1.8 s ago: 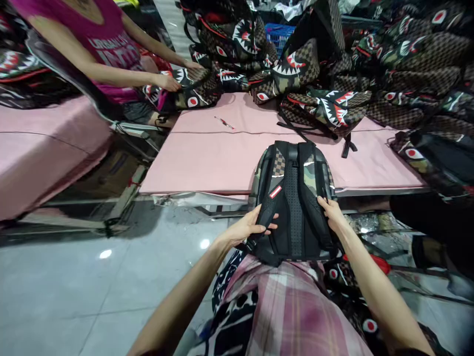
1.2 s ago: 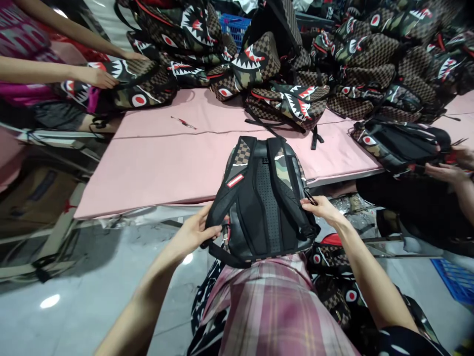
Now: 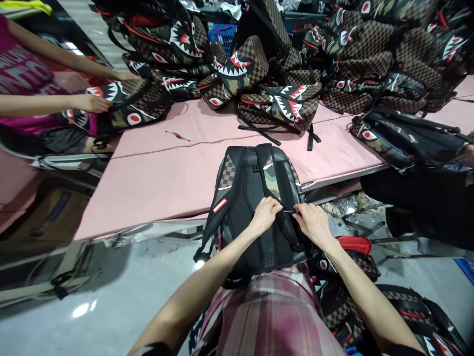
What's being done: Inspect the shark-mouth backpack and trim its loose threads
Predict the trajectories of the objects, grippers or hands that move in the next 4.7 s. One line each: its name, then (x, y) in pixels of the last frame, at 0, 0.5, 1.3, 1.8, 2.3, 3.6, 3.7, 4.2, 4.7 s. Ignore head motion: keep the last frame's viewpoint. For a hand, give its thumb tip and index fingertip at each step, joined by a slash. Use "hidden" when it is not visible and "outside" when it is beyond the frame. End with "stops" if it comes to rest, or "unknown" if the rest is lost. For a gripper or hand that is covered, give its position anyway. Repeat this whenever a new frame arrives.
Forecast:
checkered shark-mouth backpack: (259, 210) (260, 209) (259, 212) (252, 214) (256, 187) (261, 182) (261, 181) (261, 179) (259, 185)
small thread snips: (291, 210) (311, 208) (299, 209) (296, 188) (301, 161) (323, 164) (322, 162) (321, 161) (320, 169)
left hand: (280, 206)/(280, 212) (266, 228)/(264, 245) (255, 191)/(257, 190) (198, 199)/(195, 186) (225, 138)/(218, 125) (278, 127)/(274, 135) (277, 125)/(273, 134) (279, 127)/(269, 135) (222, 165)/(221, 151)
right hand: (297, 214)/(296, 209) (302, 210)/(305, 202) (286, 212)/(290, 212) (286, 190)/(290, 173) (292, 162)/(290, 158) (313, 162)/(312, 163) (313, 161)/(310, 166) (312, 161)/(312, 166) (310, 168)/(309, 171)

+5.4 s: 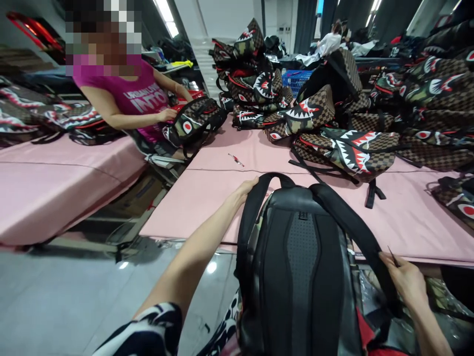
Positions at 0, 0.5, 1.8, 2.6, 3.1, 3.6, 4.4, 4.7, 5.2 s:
checkered shark-mouth backpack: (302, 269) (300, 273) (291, 287) (297, 290) (294, 288) (293, 284) (299, 302) (298, 309) (296, 311)
small thread snips: (394, 260) (321, 213) (317, 262) (315, 226) (302, 228) hidden hidden hidden hidden
left hand: (258, 176)/(266, 183) (297, 219)/(296, 214) (301, 243)/(290, 236) (291, 237)/(293, 237) (289, 236)/(291, 236) (291, 228)/(293, 231) (284, 339)/(287, 339) (287, 347)/(288, 347) (286, 330)/(287, 332)
right hand: (380, 254)/(382, 255) (317, 213)/(315, 210) (324, 265)/(305, 256) (313, 232)/(309, 226) (303, 231)/(303, 231) (303, 228)/(302, 229) (329, 301)/(321, 303) (318, 313)/(313, 308) (307, 297)/(305, 291)

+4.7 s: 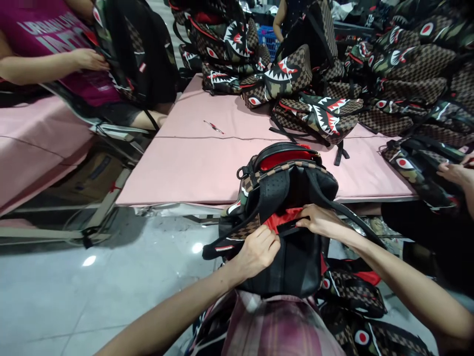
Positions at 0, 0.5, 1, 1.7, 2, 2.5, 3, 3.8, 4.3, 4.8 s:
checkered shark-mouth backpack: (284, 222) (283, 226) (279, 230) (282, 226) (281, 225) (282, 224) (279, 217) (276, 215) (277, 216) (277, 210)
small thread snips: hidden hidden hidden hidden hidden hidden (314, 207) (296, 215) (312, 197) (348, 262)
left hand: (277, 240)/(278, 242) (276, 234)/(276, 237) (278, 205)/(281, 205) (276, 198)/(274, 201) (273, 197)/(271, 199) (270, 192)/(271, 194) (268, 196)/(276, 188) (237, 240)/(242, 234) (263, 224)/(266, 221) (274, 268)/(280, 245)
right hand: (298, 222)/(294, 223) (290, 218)/(288, 216) (290, 206)/(289, 208) (292, 205)/(292, 207) (285, 202)/(284, 204) (285, 195)/(282, 196) (305, 207)/(303, 203) (293, 217)/(291, 214) (301, 199)/(304, 204) (334, 265)/(339, 276)

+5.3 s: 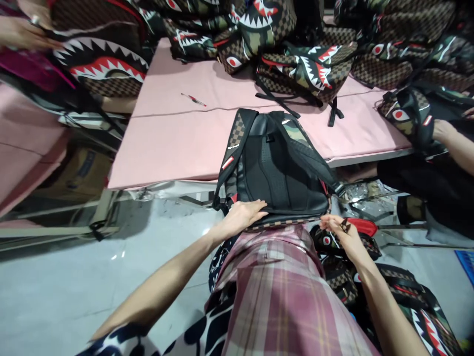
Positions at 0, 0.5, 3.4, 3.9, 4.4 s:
checkered shark-mouth backpack: (276, 171) (292, 165) (237, 191) (209, 152) (233, 184)
left hand: (265, 214)/(267, 205) (296, 197)/(288, 201) unknown
right hand: (330, 221)/(322, 220) (278, 222)/(279, 207) (253, 210)/(238, 210) unknown

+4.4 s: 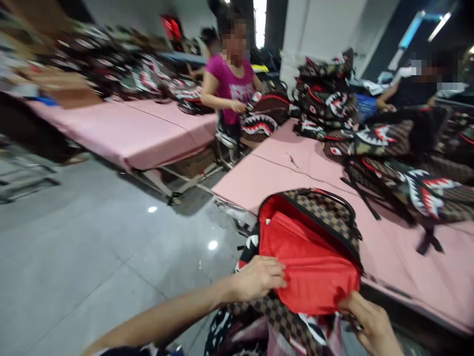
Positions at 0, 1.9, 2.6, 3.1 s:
checkered shark-mouth backpack: (304, 272) (323, 284) (310, 282) (316, 295)
small thread snips: hidden (405, 329) (391, 281) (419, 326)
left hand: (280, 285)/(291, 289) (321, 294)/(335, 277) (312, 224)/(298, 222) (356, 293)/(332, 284)
right hand: (345, 305)/(338, 303) (378, 316)/(366, 292) (375, 273)/(377, 280) (407, 318)/(404, 314)

